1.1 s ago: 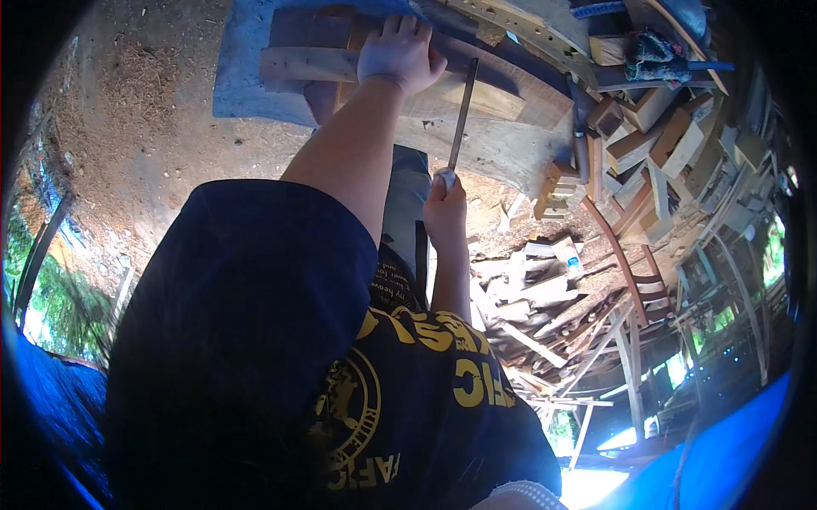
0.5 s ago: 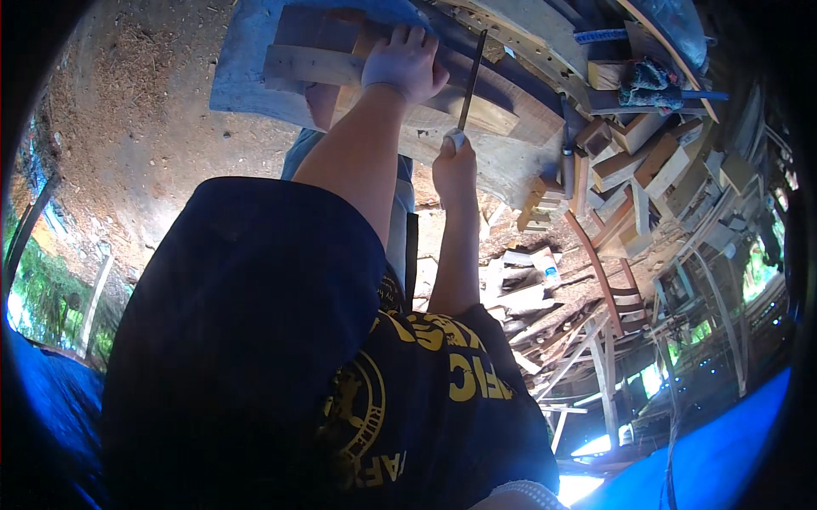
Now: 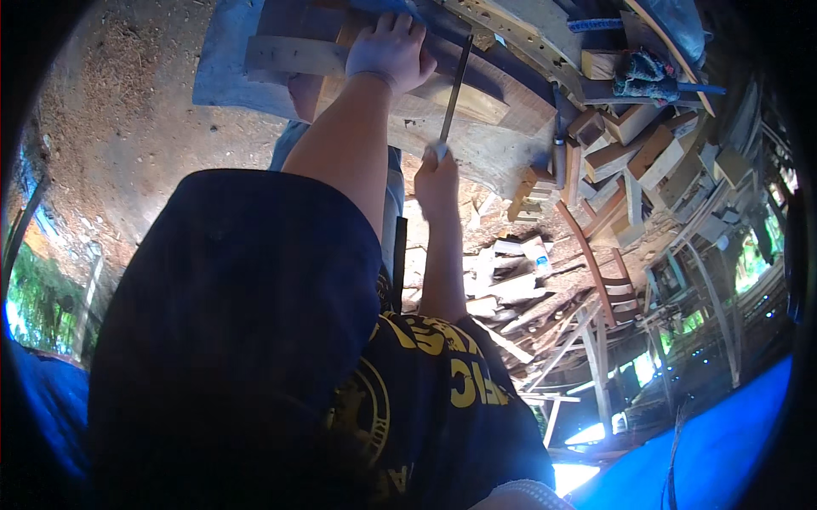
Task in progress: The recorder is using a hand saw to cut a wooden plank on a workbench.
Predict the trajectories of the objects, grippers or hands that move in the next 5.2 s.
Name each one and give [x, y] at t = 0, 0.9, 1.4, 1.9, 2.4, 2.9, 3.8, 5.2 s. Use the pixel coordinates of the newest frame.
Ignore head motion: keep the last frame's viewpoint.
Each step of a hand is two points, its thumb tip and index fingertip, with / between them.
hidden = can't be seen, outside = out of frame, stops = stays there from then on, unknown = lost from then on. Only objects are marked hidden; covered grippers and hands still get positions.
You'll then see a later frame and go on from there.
hand saw with white-wrapped handle: [454, 96] [440, 129] [422, 124] [441, 81] [444, 80] [445, 89] [450, 87] [444, 103]
right hand: [430, 151]/[428, 146] [420, 169]/[420, 163] [409, 164]/[413, 155] [415, 142]/[421, 130] [411, 140]/[415, 133] [427, 139]/[427, 137] [427, 140]/[425, 142] [431, 144]/[426, 147]

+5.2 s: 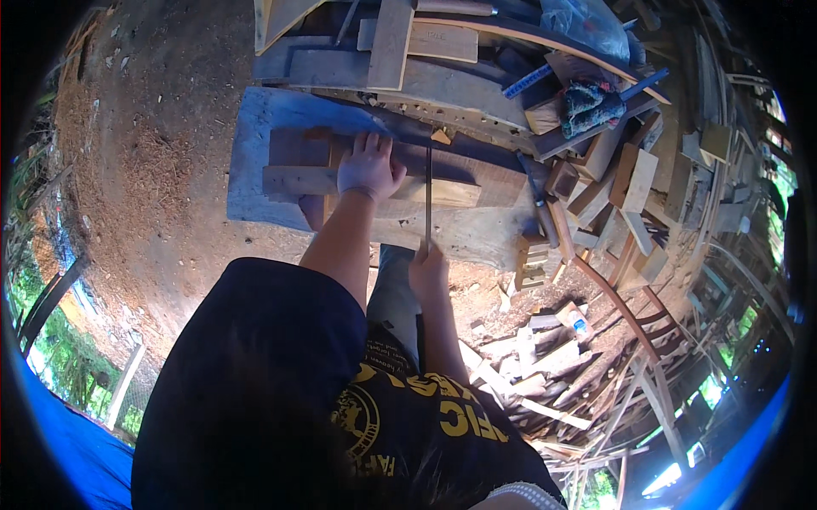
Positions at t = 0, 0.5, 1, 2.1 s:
hand saw with white-wrapped handle: [429, 200] [434, 179] [432, 217] [442, 186]
right hand: [424, 237]/[422, 241] [424, 226]/[424, 225] [427, 260]/[429, 262] [428, 236]/[429, 236]

